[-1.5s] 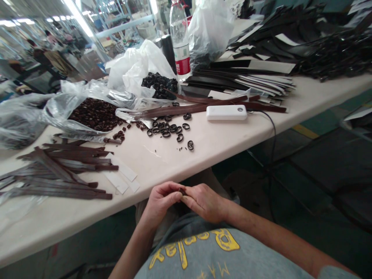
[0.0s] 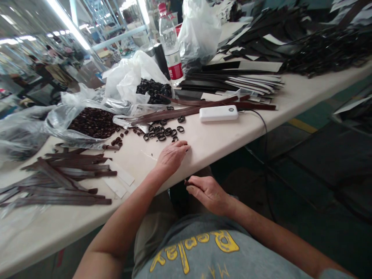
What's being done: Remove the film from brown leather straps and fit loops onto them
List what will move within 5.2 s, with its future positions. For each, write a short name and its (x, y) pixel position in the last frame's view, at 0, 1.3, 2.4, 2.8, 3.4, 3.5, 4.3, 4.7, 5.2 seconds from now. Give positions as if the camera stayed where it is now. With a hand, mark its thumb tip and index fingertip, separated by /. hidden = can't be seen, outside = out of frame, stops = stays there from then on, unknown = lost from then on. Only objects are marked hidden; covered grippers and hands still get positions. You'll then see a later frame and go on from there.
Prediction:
brown leather strap: (189, 184) (188, 178) (170, 183) (174, 185) (173, 182) (172, 181) stops
black oval ring: (184, 150) (185, 175) (172, 180) (168, 182) (174, 182) (179, 183) stops
left hand: (184, 152)/(191, 149) (185, 177)/(183, 173) (176, 185)/(176, 182) (167, 181)/(168, 178) (174, 179)/(175, 176) (176, 180)/(178, 177) stops
right hand: (187, 187)/(192, 194) (184, 182)/(190, 189) (181, 185)/(188, 195) (184, 188)/(186, 193) (182, 187)/(184, 192) (182, 188)/(182, 192) (180, 187)/(178, 189) stops

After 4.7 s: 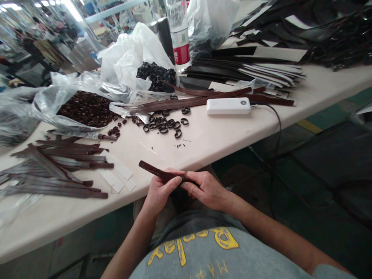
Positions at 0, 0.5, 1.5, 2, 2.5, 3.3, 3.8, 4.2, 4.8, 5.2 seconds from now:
brown leather strap: (172, 177) (172, 177) (172, 178) (171, 178) (169, 181) (173, 185) (179, 187) (180, 187) stops
left hand: (181, 178)/(183, 175) (180, 178)/(183, 175) (181, 178)/(184, 174) (179, 181)/(180, 174) (180, 183)/(181, 176) (178, 186)/(179, 184) (173, 183)/(174, 180) (163, 177)/(164, 175) (181, 184)/(179, 182) (180, 184)/(178, 182)
right hand: (182, 184)/(178, 186) (182, 185)/(178, 186) (182, 184)/(179, 185) (182, 186)/(181, 188) (183, 189)/(184, 194) (179, 193)/(178, 186) (183, 194)/(187, 200) (187, 193)/(191, 199) (179, 192)/(185, 191) (179, 191)/(186, 190)

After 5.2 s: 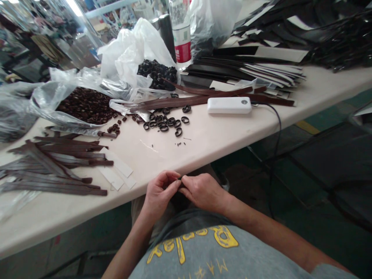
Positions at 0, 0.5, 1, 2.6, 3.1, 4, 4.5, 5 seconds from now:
brown leather strap: (181, 183) (180, 191) (182, 194) (181, 201) (190, 171) (199, 138) (197, 139) (181, 149)
small brown leather loop: hidden hidden hidden hidden hidden hidden (117, 123) (133, 148)
left hand: (180, 182)/(179, 179) (181, 194)/(184, 190) (181, 193)/(182, 193) (185, 208)/(184, 196) (111, 172)/(119, 170) (122, 130)/(119, 130) (122, 128)/(121, 128) (127, 147)/(133, 142)
right hand: (179, 189)/(186, 188) (180, 197)/(182, 199) (182, 197)/(188, 205) unknown

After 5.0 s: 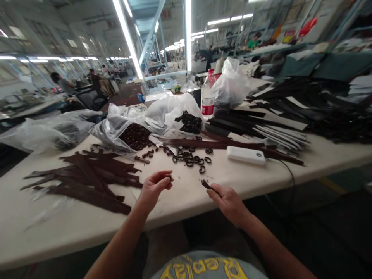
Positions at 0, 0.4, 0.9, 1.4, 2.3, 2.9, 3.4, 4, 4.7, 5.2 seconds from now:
brown leather strap: (208, 187) (194, 205) (192, 210) (194, 199) (195, 194) (194, 197) (194, 205) (191, 206) (191, 209) (195, 203)
small brown leather loop: (170, 178) (183, 198) (182, 203) (183, 200) (192, 205) (191, 205) (181, 201) (186, 202) (185, 205) (189, 207)
left hand: (168, 178)/(170, 173) (179, 197)/(180, 191) (180, 202)/(182, 196) (180, 199)/(177, 196) (194, 209)/(188, 203) (189, 206)/(184, 206) (180, 201)/(177, 199) (186, 205)/(183, 201) (188, 211)/(184, 202) (188, 208)/(188, 203)
right hand: (208, 190)/(210, 198) (190, 208)/(198, 220) (189, 210)/(198, 227) (193, 203)/(199, 217) (193, 197)/(197, 209) (192, 202)/(196, 214) (194, 209)/(198, 215) (192, 210)/(196, 215) (193, 213)/(196, 219) (194, 208)/(195, 215)

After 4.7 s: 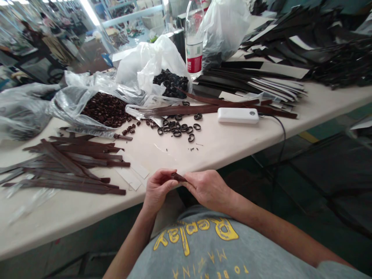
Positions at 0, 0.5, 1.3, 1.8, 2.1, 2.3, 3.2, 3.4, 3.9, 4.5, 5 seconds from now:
brown leather strap: (181, 178) (185, 173) (188, 173) (189, 176) (189, 177) (188, 175) (185, 176) (189, 182) (185, 182) (184, 183) (185, 178)
small brown leather loop: (174, 176) (178, 177) (180, 178) (182, 180) (182, 180) (182, 180) (183, 179) (183, 179) (182, 180) (181, 181) (181, 176)
left hand: (178, 182)/(173, 173) (177, 179)/(177, 174) (183, 181)/(181, 176) (183, 183)/(182, 179) (181, 186)/(185, 181) (182, 185)/(185, 181) (182, 181)/(180, 180) (184, 182)/(181, 179) (182, 180)/(180, 179) (181, 179)/(181, 176) (180, 178)/(180, 173)
right hand: (183, 182)/(187, 186) (184, 178)/(186, 183) (183, 179)/(182, 179) (184, 183)/(189, 185) (187, 184)/(190, 186) (186, 182)/(188, 184) (186, 178)/(188, 184) (185, 186)/(186, 184) (184, 186)/(184, 185) (184, 190)/(185, 197) (184, 183)/(190, 193)

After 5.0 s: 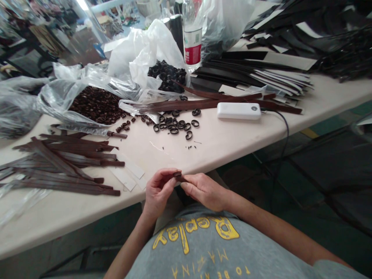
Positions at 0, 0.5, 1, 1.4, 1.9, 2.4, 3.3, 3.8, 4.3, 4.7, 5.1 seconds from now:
brown leather strap: (181, 179) (181, 178) (180, 180) (180, 181) (181, 180) (180, 175) (176, 174) (174, 177) (175, 190) (170, 184) (167, 186)
small brown leather loop: (177, 177) (178, 174) (176, 177) (170, 177) hidden hidden hidden (172, 176) (165, 188) (157, 180) (156, 181)
left hand: (176, 179)/(176, 174) (176, 178)/(175, 173) (175, 179)/(172, 170) (166, 176)/(168, 174) (175, 179)/(175, 174) (170, 171)/(170, 168) (172, 169)/(172, 166) (171, 180)/(173, 171) (185, 198)/(182, 188) (172, 188)/(169, 181) (179, 196)/(177, 186)
right hand: (181, 184)/(187, 195) (179, 182)/(186, 192) (177, 184)/(176, 189) (177, 188)/(178, 187) (179, 190)/(181, 186) (184, 185)/(189, 182) (181, 183)/(185, 182) (178, 186)/(181, 184) (183, 201)/(189, 211) (180, 199)/(185, 195) (181, 200)/(182, 199)

